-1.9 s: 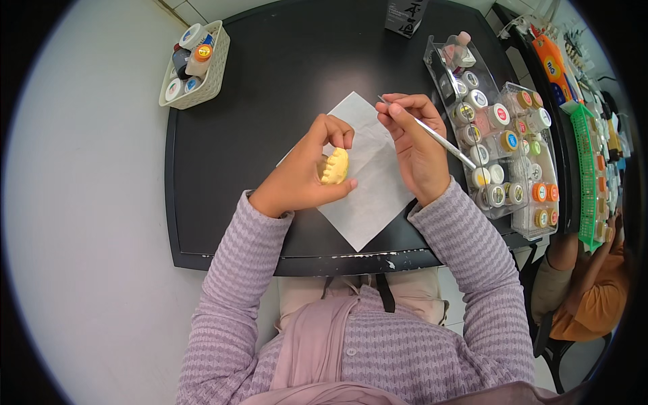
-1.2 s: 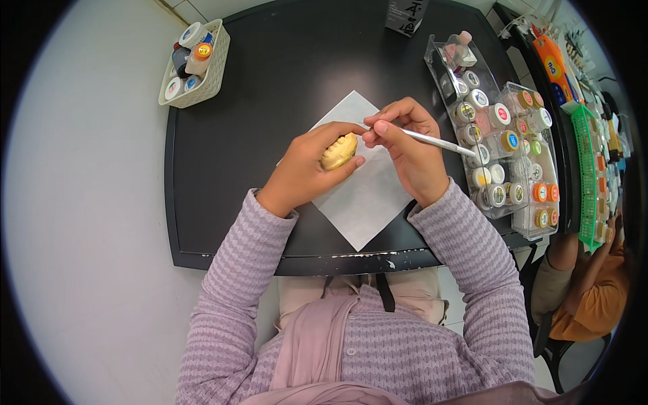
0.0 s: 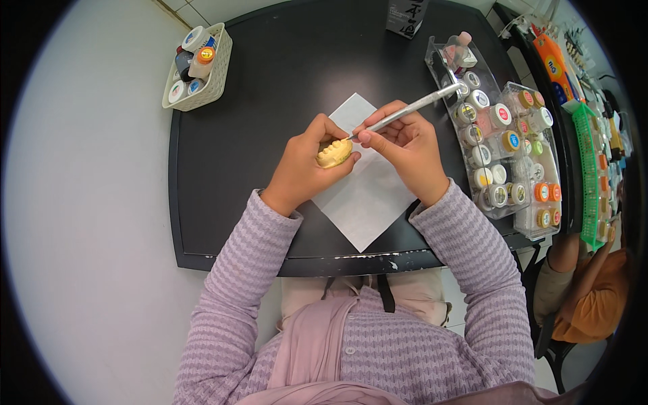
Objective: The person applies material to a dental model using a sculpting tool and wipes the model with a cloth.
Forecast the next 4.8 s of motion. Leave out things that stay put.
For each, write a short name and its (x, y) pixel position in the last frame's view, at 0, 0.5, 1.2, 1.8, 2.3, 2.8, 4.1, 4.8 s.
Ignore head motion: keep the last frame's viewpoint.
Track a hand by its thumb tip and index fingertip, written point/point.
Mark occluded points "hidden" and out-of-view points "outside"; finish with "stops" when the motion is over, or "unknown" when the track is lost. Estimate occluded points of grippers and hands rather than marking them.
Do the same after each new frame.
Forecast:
yellow dental model: (334, 154) (336, 158) (341, 164) stops
silver sculpting tool: (405, 111) (400, 112) (387, 108) stops
left hand: (356, 157)/(339, 141) (356, 164)/(341, 148) (355, 172)/(344, 156) stops
right hand: (364, 136)/(368, 123) (360, 143)/(363, 130) (353, 148)/(357, 135) stops

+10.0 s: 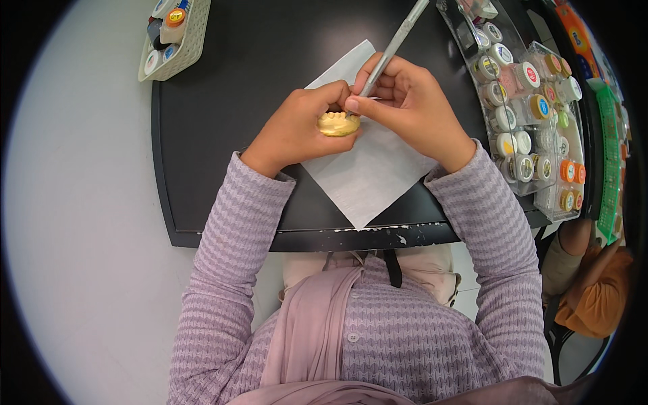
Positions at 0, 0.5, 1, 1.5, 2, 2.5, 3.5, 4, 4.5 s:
right hand: (353, 104)/(355, 88) (351, 108)/(354, 91) (352, 107)/(353, 91) (355, 114)/(355, 95) (356, 118)/(357, 100) (355, 116)/(358, 100) (356, 103)/(359, 88) unknown

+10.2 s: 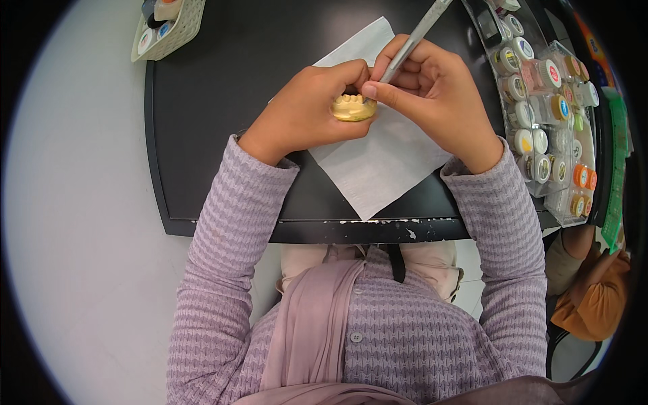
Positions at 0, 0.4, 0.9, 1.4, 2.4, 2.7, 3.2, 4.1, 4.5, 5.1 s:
yellow dental model: (353, 107) (354, 107) (353, 107) (352, 108) (353, 108) (353, 110) (350, 105) (339, 93) (340, 93) (344, 117)
silver sculpting tool: (410, 44) (411, 43) (409, 43) (407, 46) (406, 47) (412, 45) (428, 42) (444, 137) stops
left hand: (366, 118)/(368, 91) (368, 119)/(369, 90) (364, 119)/(367, 89) (368, 117)/(359, 93) (361, 121)/(372, 89) (368, 121)/(370, 89) (378, 118)/(359, 92) (363, 89)/(344, 32) (363, 91)/(353, 42) (373, 117)/(349, 59)
right hand: (370, 88)/(372, 69) (372, 86)/(373, 67) (371, 84)/(372, 67) (369, 86)/(371, 72) (371, 92)/(372, 74) (372, 83)/(378, 67) (383, 74)/(387, 56) (374, 97)/(358, 86) (381, 98)/(377, 89) (381, 112)/(375, 84)

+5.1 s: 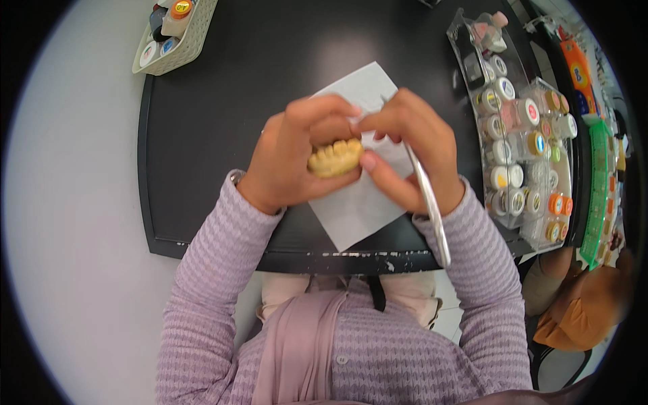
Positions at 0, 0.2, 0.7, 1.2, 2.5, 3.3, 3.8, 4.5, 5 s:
yellow dental model: (335, 159) (342, 183) (352, 206) (358, 143) hidden hidden hidden hidden (366, 119)
silver sculpting tool: (422, 182) (424, 192) (423, 190) (415, 199) (334, 257) (341, 270) (337, 263) (418, 224) (457, 113)
left hand: (361, 159)/(345, 107) (374, 186)/(360, 129) (378, 195)/(372, 171) (362, 148)/(365, 122) (343, 199)/(366, 197) (390, 186)/(401, 173) (386, 170)/(395, 154) (387, 154)/(393, 147) (382, 153)/(381, 158)
right hand: (369, 156)/(366, 130) (372, 180)/(362, 150) (369, 196)/(362, 163) (352, 174)/(359, 136) (311, 251)/(291, 206) (314, 243)/(281, 218) (309, 233)/(274, 207) (361, 209)/(353, 124) (436, 72)/(423, 74)

